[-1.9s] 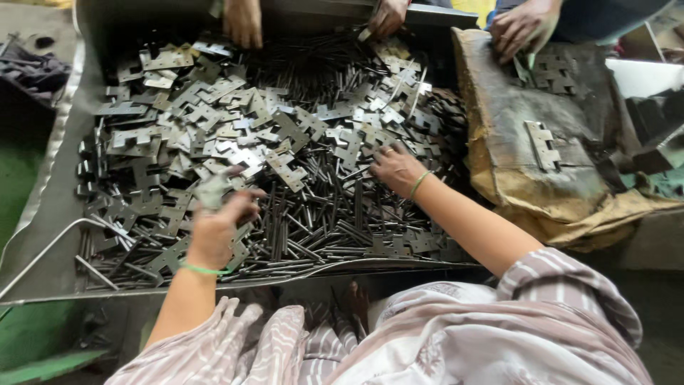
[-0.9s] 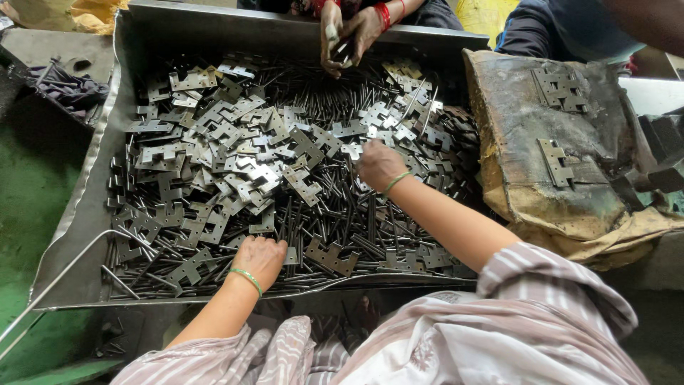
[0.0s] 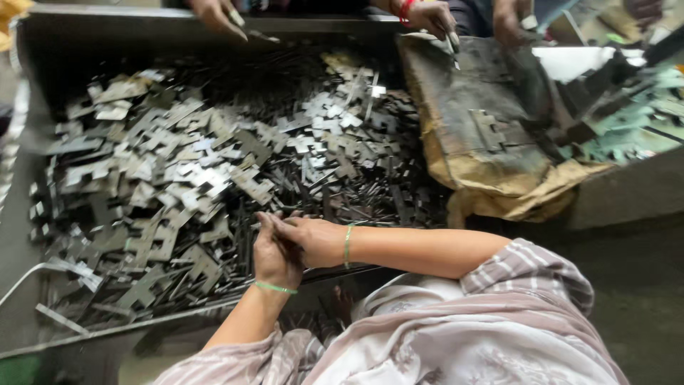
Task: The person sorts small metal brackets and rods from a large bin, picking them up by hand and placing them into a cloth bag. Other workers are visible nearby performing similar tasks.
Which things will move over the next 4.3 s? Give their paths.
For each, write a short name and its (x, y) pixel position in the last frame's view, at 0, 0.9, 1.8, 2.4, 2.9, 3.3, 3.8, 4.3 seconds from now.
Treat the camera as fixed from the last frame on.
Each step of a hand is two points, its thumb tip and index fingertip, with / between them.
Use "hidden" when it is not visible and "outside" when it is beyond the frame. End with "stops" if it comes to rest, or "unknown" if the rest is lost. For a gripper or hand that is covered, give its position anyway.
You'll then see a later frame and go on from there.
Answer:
notched metal hinge plate: (280, 230) (497, 143) (497, 143) (497, 143) hidden hidden hidden hidden
notched metal hinge plate: (284, 232) (506, 144) (506, 144) (506, 144) hidden hidden hidden hidden
notched metal hinge plate: hidden hidden (213, 235) (211, 241) (476, 108) (484, 151) stops
notched metal hinge plate: hidden hidden (330, 167) (220, 247) (482, 109) (494, 150) stops
notched metal hinge plate: hidden hidden hidden hidden hidden (206, 227) (142, 245) (239, 232)
notched metal hinge plate: hidden hidden hidden hidden hidden hidden (249, 177) (313, 202)
left hand: (262, 213)/(289, 209) (294, 255)/(305, 245) (257, 218)/(256, 208) (264, 200)/(285, 209) (212, 241)/(214, 231) (222, 245)/(221, 233) (122, 235)/(133, 230) (254, 235)/(239, 231)
right hand: (299, 246)/(273, 204) (365, 158)/(371, 160) (361, 162)/(348, 147) (301, 234)/(272, 199) (481, 129)/(490, 104) (420, 145)/(422, 136) (276, 191)/(258, 176) (340, 204)/(323, 197)

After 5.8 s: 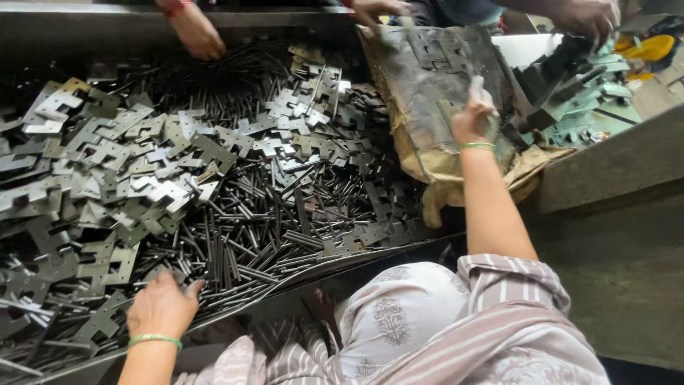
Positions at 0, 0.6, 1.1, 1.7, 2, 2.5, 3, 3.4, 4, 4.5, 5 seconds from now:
notched metal hinge plate: (476, 96) (454, 123) (454, 123) (454, 123) (454, 123) (454, 123) (454, 123) hidden hidden hidden hidden
notched metal hinge plate: (480, 99) (465, 124) (465, 124) (465, 124) (465, 124) (465, 124) (465, 124) hidden hidden hidden hidden
notched metal hinge plate: hidden (175, 279) (180, 281) (135, 275) (188, 272) (66, 317) (202, 274) (196, 277) (154, 276) (202, 274) (433, 85)
bunch of metal hinge plates: hidden hidden hidden hidden (375, 194) (374, 217) (323, 174) (316, 221) hidden hidden hidden
notched metal hinge plate: hidden hidden hidden hidden hidden hidden hidden (314, 186) (296, 220) (212, 277) (441, 87)
left hand: (201, 283)/(168, 278) (199, 285)/(167, 273) (193, 292)/(170, 268) (126, 259)/(138, 249) (192, 275)/(193, 266) (127, 308)/(100, 265) (207, 284)/(198, 279) (193, 282)/(192, 278) (173, 249)/(184, 249) (233, 230)/(248, 222) (205, 294)/(173, 272)
right hand: (464, 111)/(468, 101) (385, 247)/(375, 223) (385, 244)/(364, 211) (395, 235)/(366, 218) (389, 240)/(364, 218) (376, 245)/(363, 212) (336, 190)/(327, 178) (321, 195)/(306, 180) (332, 214)/(314, 199) (273, 263)/(247, 236) (440, 99)/(446, 82)

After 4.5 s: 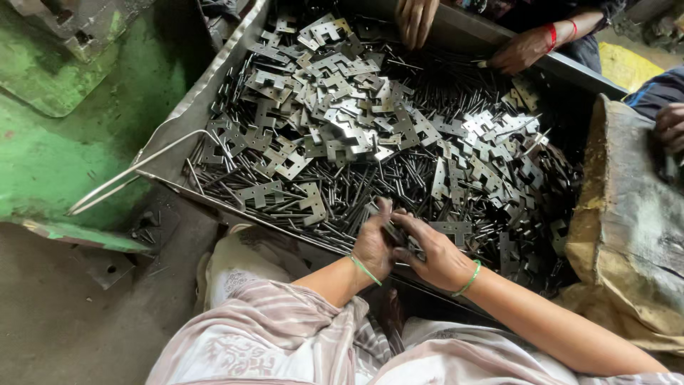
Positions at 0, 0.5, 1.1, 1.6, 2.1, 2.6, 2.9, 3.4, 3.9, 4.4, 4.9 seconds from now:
notched metal hinge plate: (387, 222) (666, 201) (665, 259) (665, 259) (665, 259) hidden hidden hidden hidden hidden hidden
notched metal hinge plate: (395, 230) (677, 207) (677, 263) (677, 263) (677, 263) hidden hidden hidden hidden hidden hidden
notched metal hinge plate: hidden (313, 210) (352, 216) (334, 182) (367, 213) (439, 218) (519, 202) (649, 237) (658, 258) hidden hidden
notched metal hinge plate: hidden hidden (448, 232) (471, 244) (466, 205) (448, 222) (525, 207) (658, 244) (670, 264) hidden hidden
notched metal hinge plate: hidden hidden hidden hidden hidden hidden hidden hidden (285, 220) (347, 202) (336, 201)
notched metal hinge plate: (453, 231) (453, 231) (453, 231) (453, 231) (453, 231) (453, 231) (453, 231) (453, 231) (435, 258) (416, 264) (426, 251)
left hand: (390, 206)/(399, 208) (324, 238)/(312, 207) (352, 219)/(351, 212) (340, 201)/(341, 184) (376, 201)/(377, 198) (308, 210)/(294, 201) (258, 225)/(264, 192) (241, 224)/(251, 198) (268, 222)/(276, 211) (327, 201)/(336, 171) (342, 202)/(341, 196)
right hand: (402, 253)/(400, 218) (643, 218)/(662, 206) (447, 259)/(432, 229) (472, 246)/(468, 241) (466, 215)/(469, 193) (458, 238)/(449, 216) (525, 220)/(526, 199) (619, 251)/(637, 234) (407, 272)/(415, 236) (399, 267)/(394, 247) (419, 263)/(410, 250)

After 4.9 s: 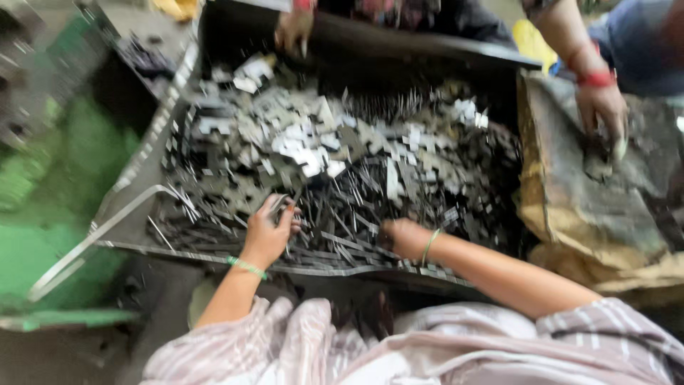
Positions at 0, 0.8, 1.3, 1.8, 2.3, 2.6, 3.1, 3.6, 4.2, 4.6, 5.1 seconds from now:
notched metal hinge plate: (280, 211) (267, 218) (357, 206) (438, 185) (581, 147) (613, 150) (612, 162) (612, 162) (612, 162) hidden hidden
notched metal hinge plate: (387, 233) (419, 187) (381, 204) (446, 188) (586, 152) (619, 155) (622, 165) (622, 165) (622, 165) hidden hidden
notched metal hinge plate: hidden hidden hidden hidden hidden (326, 182) (326, 182) (324, 186) (310, 202) (362, 209) (631, 146)
notched metal hinge plate: hidden hidden hidden hidden hidden hidden hidden (446, 204) (441, 190) (372, 216) (641, 150)
thin metal rod: hidden hidden hidden hidden (274, 192) (347, 229) (356, 224) (336, 210) (315, 196) hidden hidden
left hand: (296, 210)/(294, 205) (304, 209)/(307, 204) (367, 225)/(361, 196) (248, 203)/(243, 176) (262, 203)/(256, 201) (330, 233)/(340, 215) (343, 220)/(343, 214) (326, 211)/(325, 199) (309, 182)/(319, 182) (363, 198)/(372, 204) (325, 212)/(322, 194)
right hand: (394, 246)/(383, 236) (425, 194)/(422, 169) (400, 221)/(390, 183) (452, 199)/(449, 177) (546, 159)/(554, 135) (592, 171)/(614, 143) (463, 226)/(469, 219) (451, 205)/(444, 196) (443, 194)/(439, 179) (389, 228)/(367, 189) (603, 150)/(618, 128)

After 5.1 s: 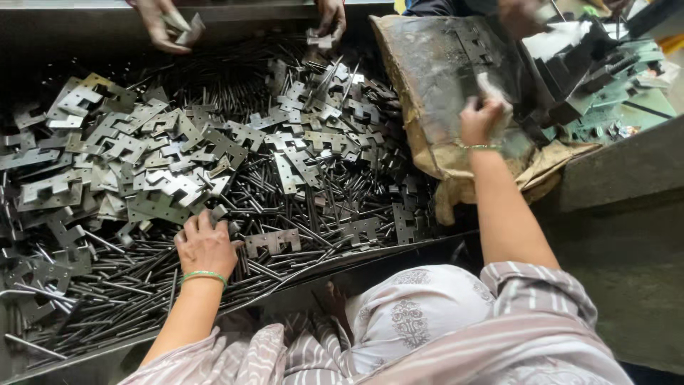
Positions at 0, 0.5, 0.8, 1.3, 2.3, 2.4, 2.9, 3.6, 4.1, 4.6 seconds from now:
notched metal hinge plate: (486, 94) (478, 120) (478, 120) hidden hidden hidden hidden hidden hidden hidden
notched metal hinge plate: (494, 96) (487, 120) (487, 120) hidden hidden hidden hidden hidden hidden hidden
notched metal hinge plate: (214, 217) (235, 247) (151, 240) (233, 239) (331, 142) (444, 92) (475, 118) hidden hidden hidden
notched metal hinge plate: hidden (363, 230) (356, 230) (376, 196) (340, 145) (452, 94) (487, 119) hidden hidden hidden
rusty metal hinge plate: (273, 243) (273, 243) (273, 243) (273, 243) (278, 247) (280, 248) (282, 243) (87, 312) (176, 289) (164, 289)
notched metal hinge plate: hidden hidden hidden hidden hidden hidden hidden hidden (374, 190) (353, 184)
left hand: (234, 243)/(224, 227) (260, 260)/(257, 251) (192, 227)/(186, 217) (227, 241)/(222, 239) (283, 250)/(278, 220) (271, 263)/(278, 232) (267, 245)/(270, 240) (112, 302)/(93, 274) (193, 287)/(183, 285) (184, 281)/(178, 271)
right hand: (468, 101)/(473, 77) (373, 216)/(368, 202) (371, 236)/(368, 217) (383, 197)/(377, 184) (359, 156)/(352, 138) (438, 103)/(435, 80) (399, 195)/(408, 186) (421, 211)/(418, 203) (382, 186)/(373, 180) (361, 179)/(349, 162)

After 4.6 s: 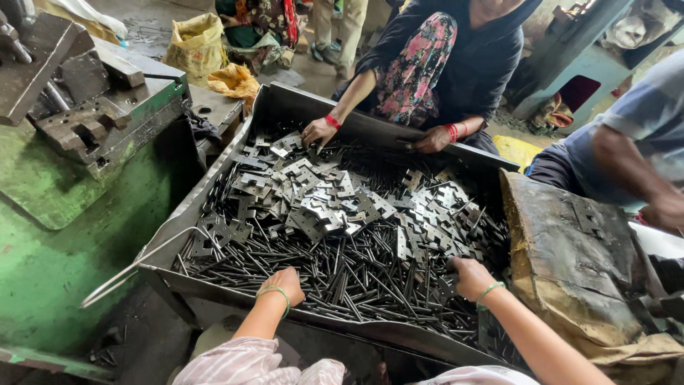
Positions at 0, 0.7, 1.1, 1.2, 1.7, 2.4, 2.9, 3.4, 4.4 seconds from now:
bent two-pronged wire rake: (139, 262) (139, 262) (139, 262) (139, 262) (139, 262) (140, 257) (136, 200) (372, 212) (276, 163)
rusty metal hinge plate: (290, 284) (290, 271) (366, 277) (378, 273) (617, 277) (588, 296) (588, 296) hidden hidden
notched metal hinge plate: (449, 283) (441, 249) (374, 282) (387, 277) (624, 280) (597, 298) (597, 298) hidden hidden
left hand: (294, 291)/(291, 282) (292, 254)/(298, 254) (355, 262)/(370, 269) (367, 277)/(372, 273) (134, 262)/(80, 252) (108, 294)/(103, 305) (103, 279)/(112, 283) (337, 295)/(344, 288) (158, 244)/(160, 233)
right hand: (456, 283)/(450, 265) (436, 247)/(435, 227) (380, 300)/(364, 267) (397, 289)/(380, 265) (602, 286)/(623, 265) (443, 260)/(429, 225) (357, 297)/(341, 268) (350, 254)/(335, 238) (274, 184)/(288, 161)

